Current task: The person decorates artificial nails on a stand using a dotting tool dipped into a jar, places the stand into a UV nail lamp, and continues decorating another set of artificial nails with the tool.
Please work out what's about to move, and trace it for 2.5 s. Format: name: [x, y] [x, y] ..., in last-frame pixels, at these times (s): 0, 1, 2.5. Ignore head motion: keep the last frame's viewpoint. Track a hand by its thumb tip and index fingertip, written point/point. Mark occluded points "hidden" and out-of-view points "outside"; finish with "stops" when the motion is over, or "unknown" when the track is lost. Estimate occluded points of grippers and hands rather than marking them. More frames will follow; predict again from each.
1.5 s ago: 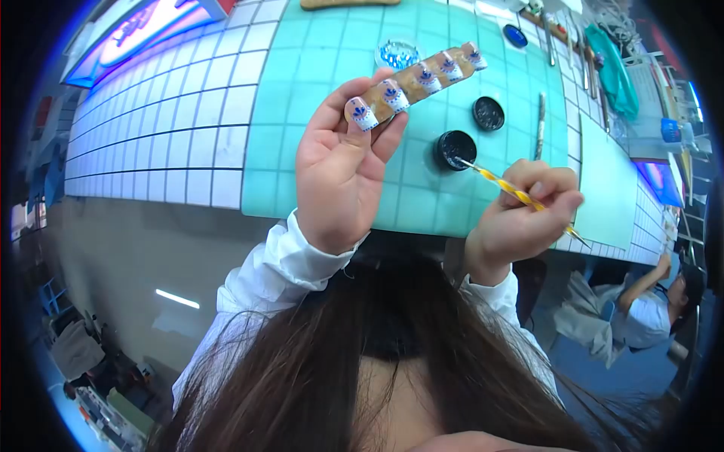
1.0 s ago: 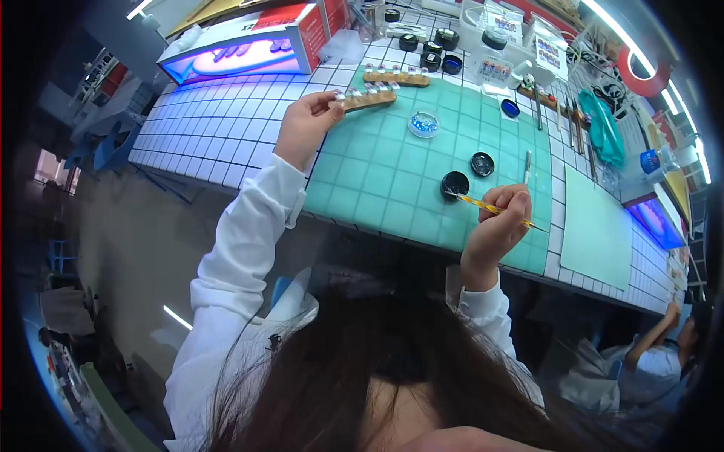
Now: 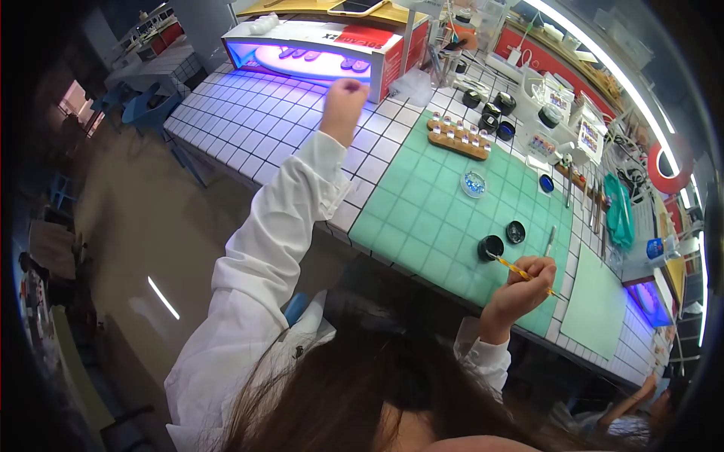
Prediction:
wooden nail stand with blue-patterned nails: hidden [306, 83] [440, 194]
left hand: [369, 90]/[364, 87] [301, 93]/[284, 94] [423, 167]/[428, 159]
right hand: [557, 267]/[535, 276] [557, 264]/[534, 270] [551, 251]/[527, 260]

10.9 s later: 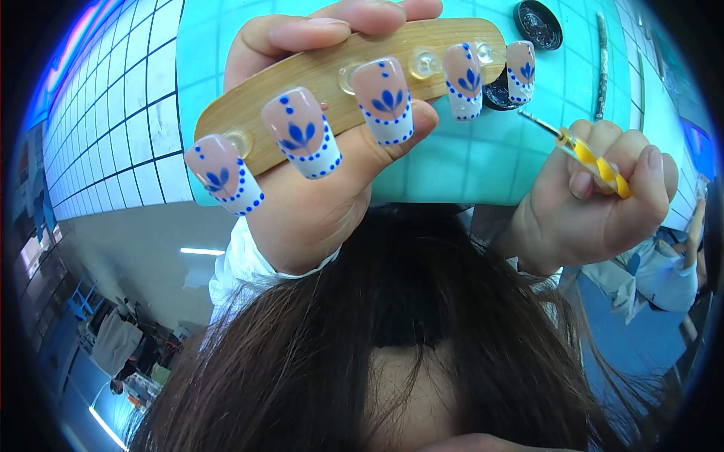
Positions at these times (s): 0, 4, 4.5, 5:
wooden nail stand with blue-patterned nails: [356, 82] hidden hidden [343, 24]
yellow spiral dotting tool: [597, 165] [566, 155] [583, 160] [595, 149]
right hand: [653, 159]/[624, 189] [628, 165]/[612, 186] [637, 161]/[616, 189] [657, 132]/[619, 174]

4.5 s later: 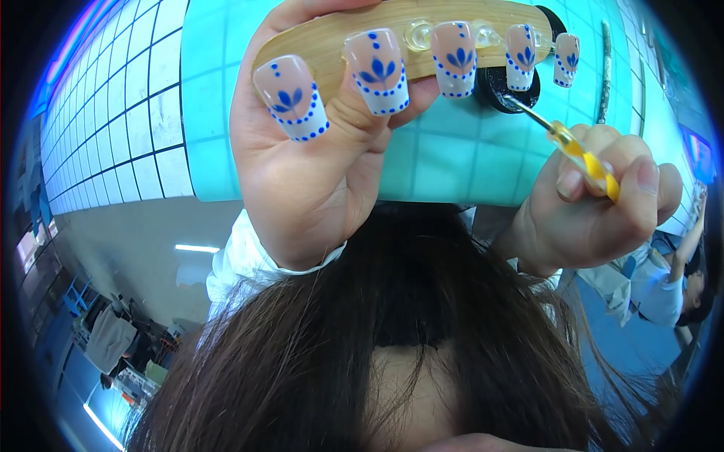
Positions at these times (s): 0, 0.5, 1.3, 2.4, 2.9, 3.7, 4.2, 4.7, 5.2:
yellow spiral dotting tool: [590, 165] [601, 155] [600, 153] [579, 153] [580, 153] [571, 153] [580, 154] [607, 166] [600, 150]
right hand: [641, 168]/[620, 194] [660, 141]/[623, 179] [657, 135]/[625, 177] [646, 173]/[621, 188] [643, 169]/[621, 190] [640, 167]/[617, 183] [641, 165]/[623, 176] [658, 186]/[624, 195] [654, 128]/[617, 148]

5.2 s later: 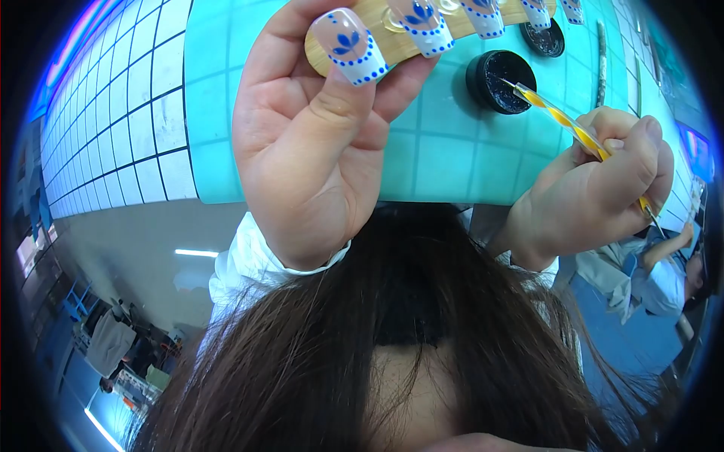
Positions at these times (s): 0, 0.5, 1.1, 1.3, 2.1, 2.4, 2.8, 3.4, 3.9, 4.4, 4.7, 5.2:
wooden nail stand with blue-patterned nails: hidden hidden hidden hidden hidden hidden hidden hidden hidden [487, 35] outside outside
yellow spiral dotting tool: [595, 147] [597, 146] [621, 175] [620, 191] [563, 169] [566, 172] [567, 167] [557, 172] [566, 174] [602, 211] [651, 225] hidden
right hand: [647, 124]/[611, 145] [654, 135]/[619, 156] [676, 207]/[638, 215] [685, 238]/[636, 229] [650, 197]/[606, 203] [648, 196]/[605, 205] [651, 190]/[606, 197] [647, 199]/[605, 205] [646, 191]/[601, 205] [677, 240]/[639, 234] [697, 240]/[669, 223] unknown

